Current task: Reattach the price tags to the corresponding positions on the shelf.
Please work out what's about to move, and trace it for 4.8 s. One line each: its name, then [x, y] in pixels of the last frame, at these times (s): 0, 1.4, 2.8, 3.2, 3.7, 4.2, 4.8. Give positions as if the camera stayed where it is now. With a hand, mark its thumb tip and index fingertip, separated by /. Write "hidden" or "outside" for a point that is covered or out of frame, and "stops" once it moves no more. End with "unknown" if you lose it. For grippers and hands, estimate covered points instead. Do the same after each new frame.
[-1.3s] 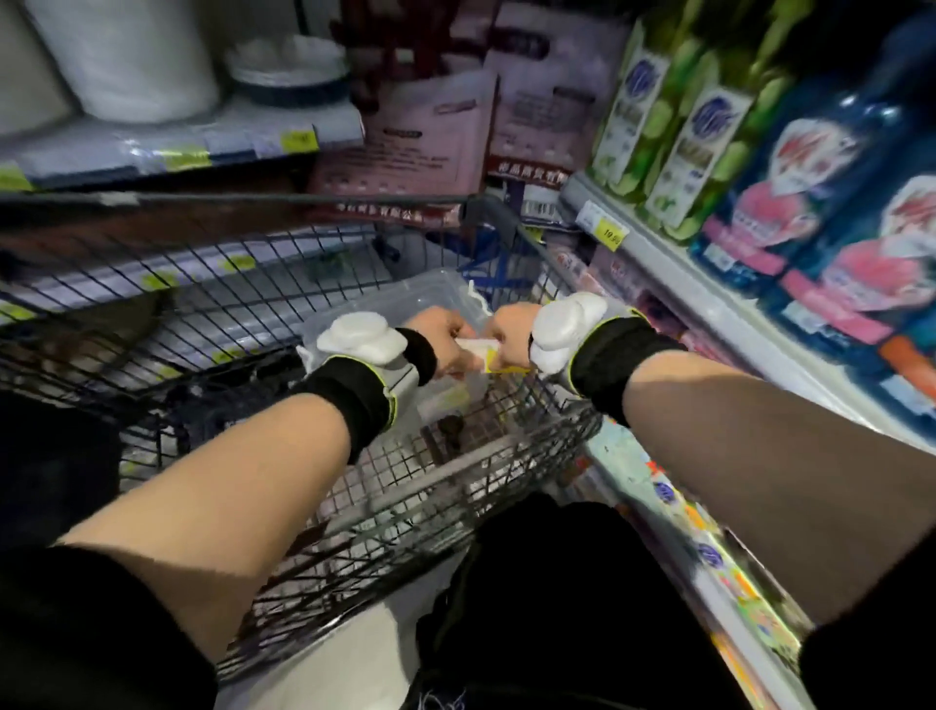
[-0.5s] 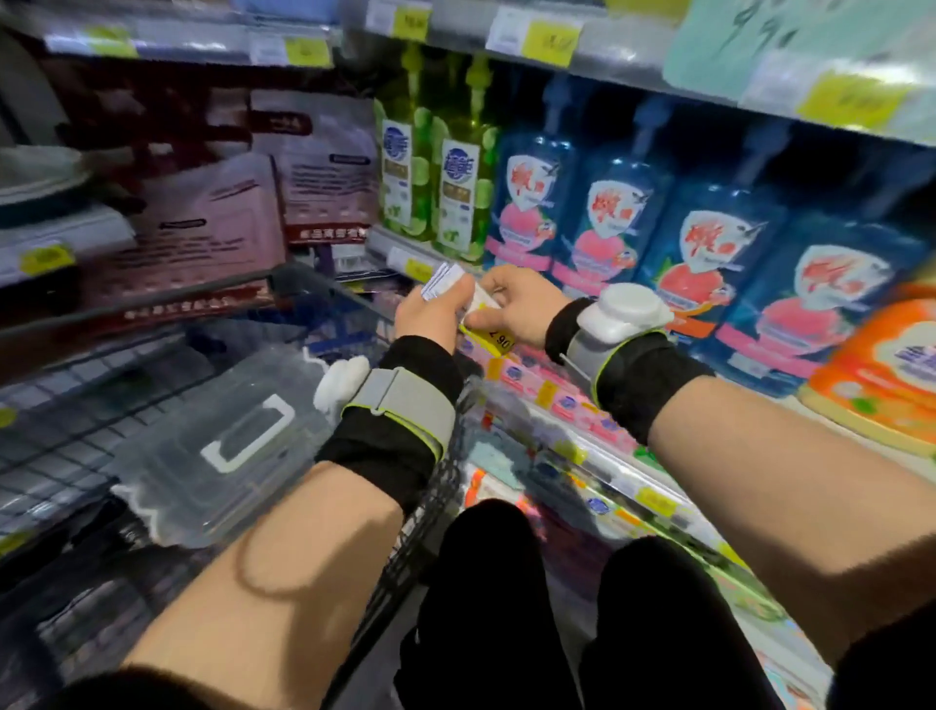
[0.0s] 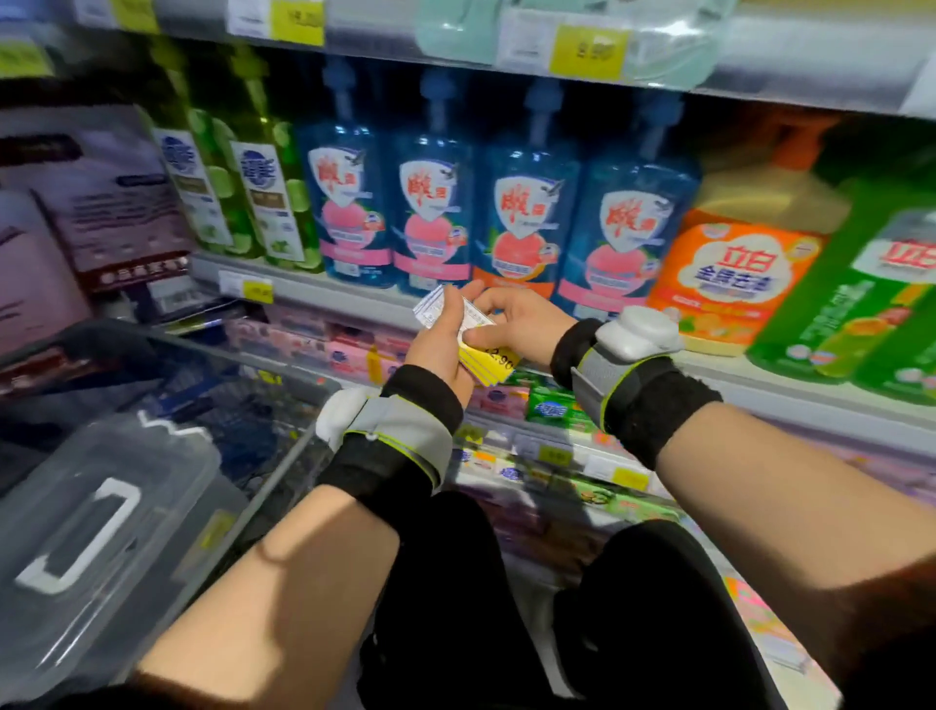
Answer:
bunch of white and yellow price tags: [468, 337] outside outside outside outside outside outside
left hand: [450, 291]/[484, 287] outside outside outside outside outside outside
right hand: [464, 342]/[470, 327] outside outside outside outside outside outside

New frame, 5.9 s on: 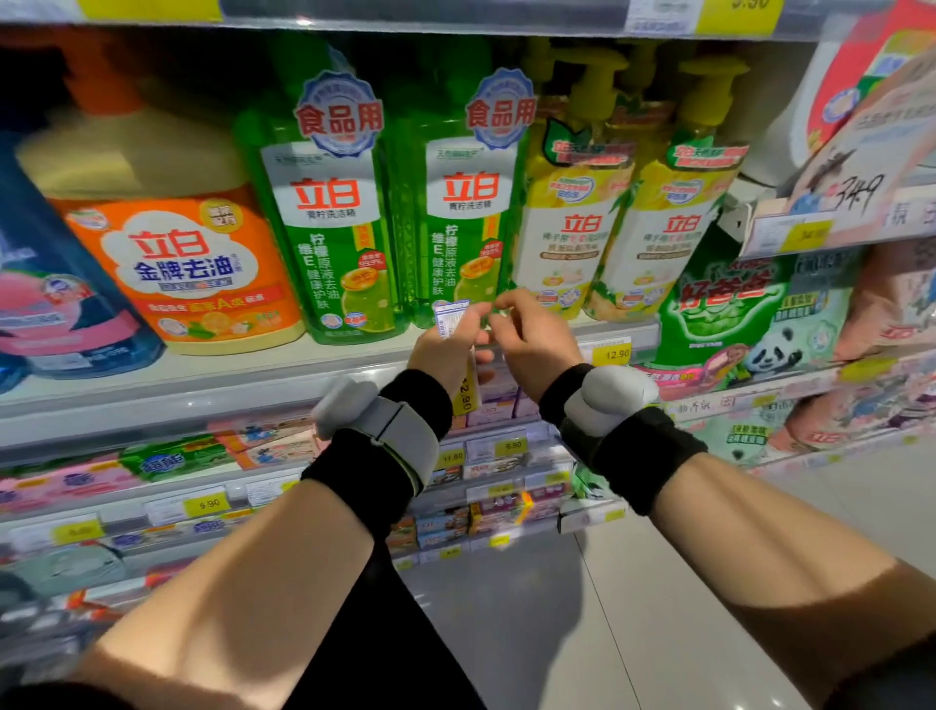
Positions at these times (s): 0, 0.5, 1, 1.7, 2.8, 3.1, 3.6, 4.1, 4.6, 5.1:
bunch of white and yellow price tags: [459, 356] [415, 371] [389, 348] [387, 389] [396, 380] [396, 384] [398, 383] [389, 372] [374, 369] [364, 363]
white and yellow 12.90 price tag: hidden hidden [467, 352] [443, 392] [442, 368] [442, 362] [439, 405] [418, 346] [405, 364] [410, 376]
left hand: [486, 307]/[498, 317] [439, 309]/[456, 312] [401, 339]/[416, 332] [365, 402]/[377, 378] [363, 430]/[376, 390] [366, 415]/[383, 386] [372, 417]/[381, 377] [382, 399]/[373, 373] [373, 379]/[361, 353] [366, 365]/[362, 357]
right hand: [493, 314]/[489, 306] [424, 369]/[437, 362] [456, 347]/[451, 350] [451, 387]/[447, 376] [457, 392]/[447, 388] [466, 349]/[452, 347] [457, 395]/[434, 385] [447, 333]/[425, 336] [457, 402]/[430, 396] [447, 407]/[432, 402]

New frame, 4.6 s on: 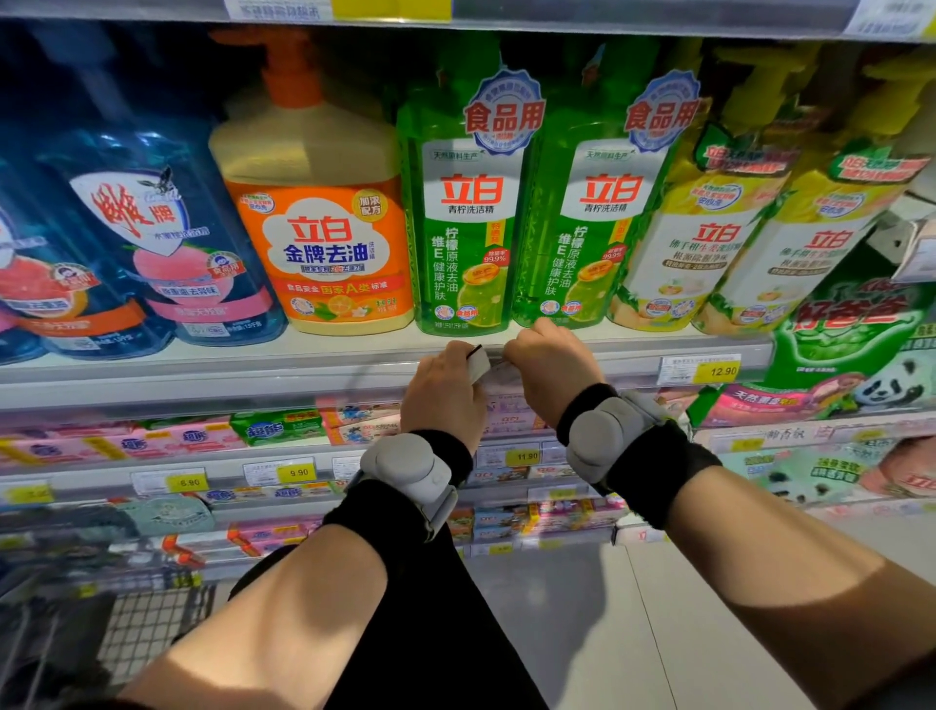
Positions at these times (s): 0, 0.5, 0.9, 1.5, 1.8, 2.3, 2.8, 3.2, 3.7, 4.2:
bunch of white and yellow price tags: [477, 363] [468, 357] [405, 386] [315, 426] [301, 426] [311, 381] [331, 388] [322, 377] [297, 374] [295, 374]
white and yellow 12.90 price tag: [500, 360] [505, 373] [535, 378] stops
white and yellow 9.90 price tag: hidden hidden hidden hidden hidden [353, 409] [357, 402] [360, 396] [317, 356] [337, 385]
left hand: [476, 373]/[465, 346] [470, 358]/[465, 350] [429, 341]/[433, 334] [307, 381]/[342, 363] [291, 384]/[316, 376] [312, 390]/[311, 368] [303, 436]/[314, 384] [314, 391]/[310, 357] [289, 387]/[285, 362] [288, 381]/[284, 363]
right hand: [554, 404]/[530, 395] [545, 407]/[531, 402] [428, 376]/[422, 389] [325, 419]/[314, 424] [328, 407]/[319, 411] [368, 391]/[367, 405] [384, 406]/[378, 409] [379, 377]/[358, 375] [368, 357]/[354, 358] [374, 381]/[361, 374]

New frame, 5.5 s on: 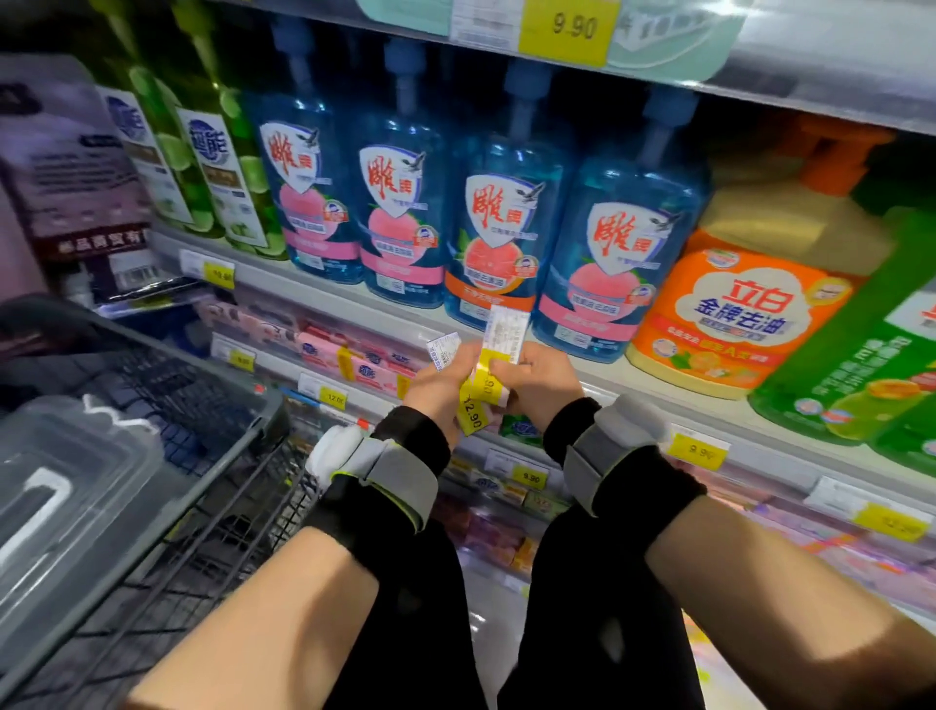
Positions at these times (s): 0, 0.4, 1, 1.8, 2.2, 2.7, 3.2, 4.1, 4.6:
bunch of white and yellow price tags: [459, 384] [455, 353] [482, 375] [483, 372] [484, 365] [446, 320] [435, 350] [445, 360] [439, 339]
white and yellow price tag: [497, 356] [512, 377] [523, 365] [504, 344] [511, 381] hidden hidden hidden hidden
left hand: [470, 343]/[495, 356] [458, 362]/[460, 354] [466, 364]/[470, 355] [448, 397]/[471, 369] [458, 365]/[478, 347] [460, 305]/[476, 307] [390, 318]/[387, 298] [364, 332]/[368, 336] [366, 337]/[371, 306]
right hand: [479, 373]/[477, 370] [516, 366]/[511, 365] [531, 366]/[524, 357] [539, 382]/[527, 365] [545, 364]/[530, 357] [471, 342]/[466, 343] [438, 341]/[451, 341] [447, 344]/[447, 352] [451, 329]/[431, 320]

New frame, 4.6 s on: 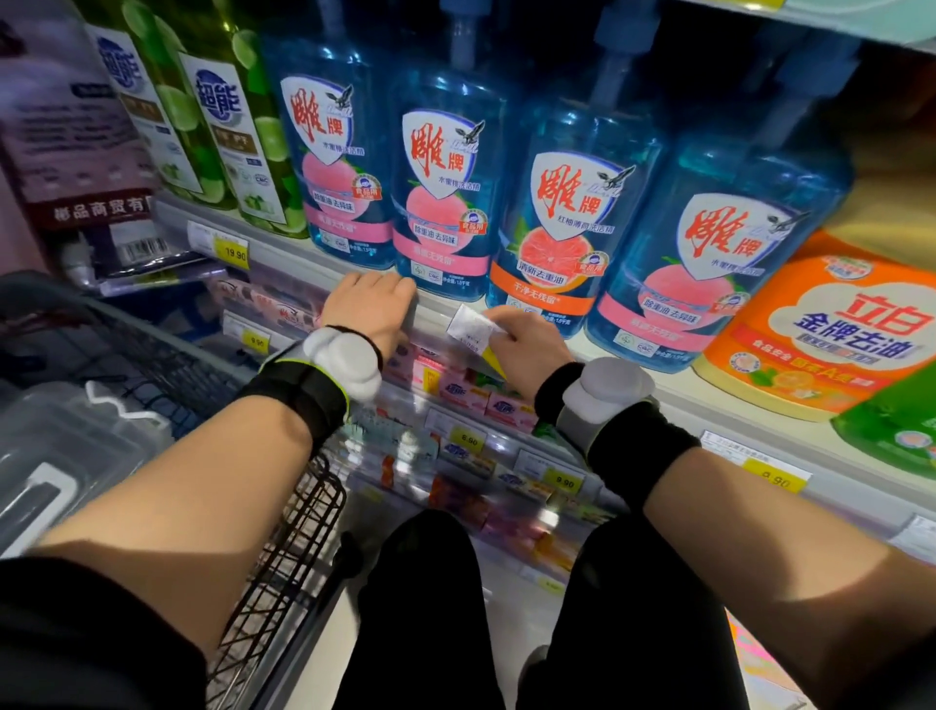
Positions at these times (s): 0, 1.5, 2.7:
bunch of white and yellow price tags: [481, 338] [401, 323] [411, 329]
left hand: [396, 330]/[402, 296] [367, 332]/[388, 289] [383, 324]/[396, 279]
right hand: [496, 329]/[472, 316] [437, 327]/[414, 290] [450, 334]/[435, 330]

